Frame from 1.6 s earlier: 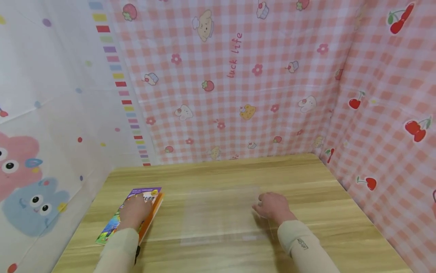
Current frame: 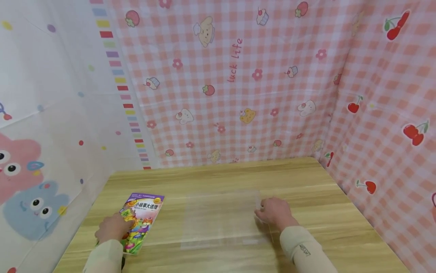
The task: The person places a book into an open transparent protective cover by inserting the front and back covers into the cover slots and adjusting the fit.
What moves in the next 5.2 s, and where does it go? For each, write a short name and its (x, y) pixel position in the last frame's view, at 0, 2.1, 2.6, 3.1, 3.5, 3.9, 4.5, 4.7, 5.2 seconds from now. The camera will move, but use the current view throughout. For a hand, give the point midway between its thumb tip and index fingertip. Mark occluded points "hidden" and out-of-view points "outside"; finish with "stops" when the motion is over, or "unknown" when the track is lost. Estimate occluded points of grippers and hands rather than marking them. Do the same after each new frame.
colorful children's book: (135, 221) (151, 200) (162, 197) (173, 193) (185, 193) (201, 196) (227, 202) (233, 203) (242, 213)
left hand: (129, 218) (138, 201) unknown
right hand: (257, 208) (257, 208) (257, 209) (258, 208) (259, 209) (262, 209) (270, 211) stops

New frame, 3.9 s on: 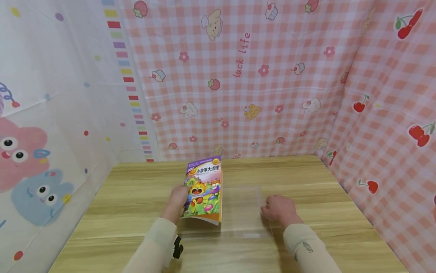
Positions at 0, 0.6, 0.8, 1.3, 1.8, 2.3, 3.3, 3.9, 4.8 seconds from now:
colorful children's book: (203, 190) (229, 197) (235, 197) (243, 208) (243, 207) (243, 208) (244, 208) (243, 206) (238, 207)
left hand: (189, 185) (214, 193) (219, 195) (229, 203) (231, 208) (232, 220) (229, 225) (228, 223) unknown
right hand: (263, 205) (271, 206) (273, 207) (273, 208) (270, 206) (261, 198) (256, 197) (247, 182) (237, 178)

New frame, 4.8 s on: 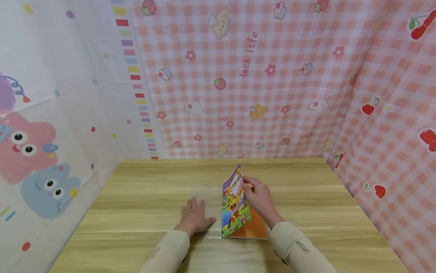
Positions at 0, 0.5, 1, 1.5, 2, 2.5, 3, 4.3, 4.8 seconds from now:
right hand: (240, 178) (231, 179) (224, 185) (224, 189) (223, 192) (221, 195) (220, 198) (218, 202) (217, 203)

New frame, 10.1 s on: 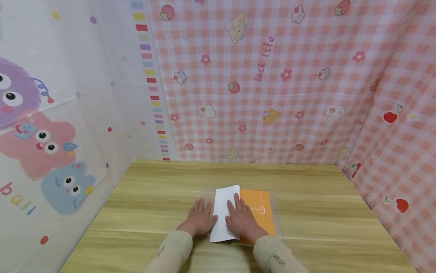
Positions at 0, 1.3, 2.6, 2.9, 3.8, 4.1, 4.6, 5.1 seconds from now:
right hand: (226, 205) (225, 204) (226, 205) (225, 205) (222, 209) (222, 211) (221, 214) (219, 215)

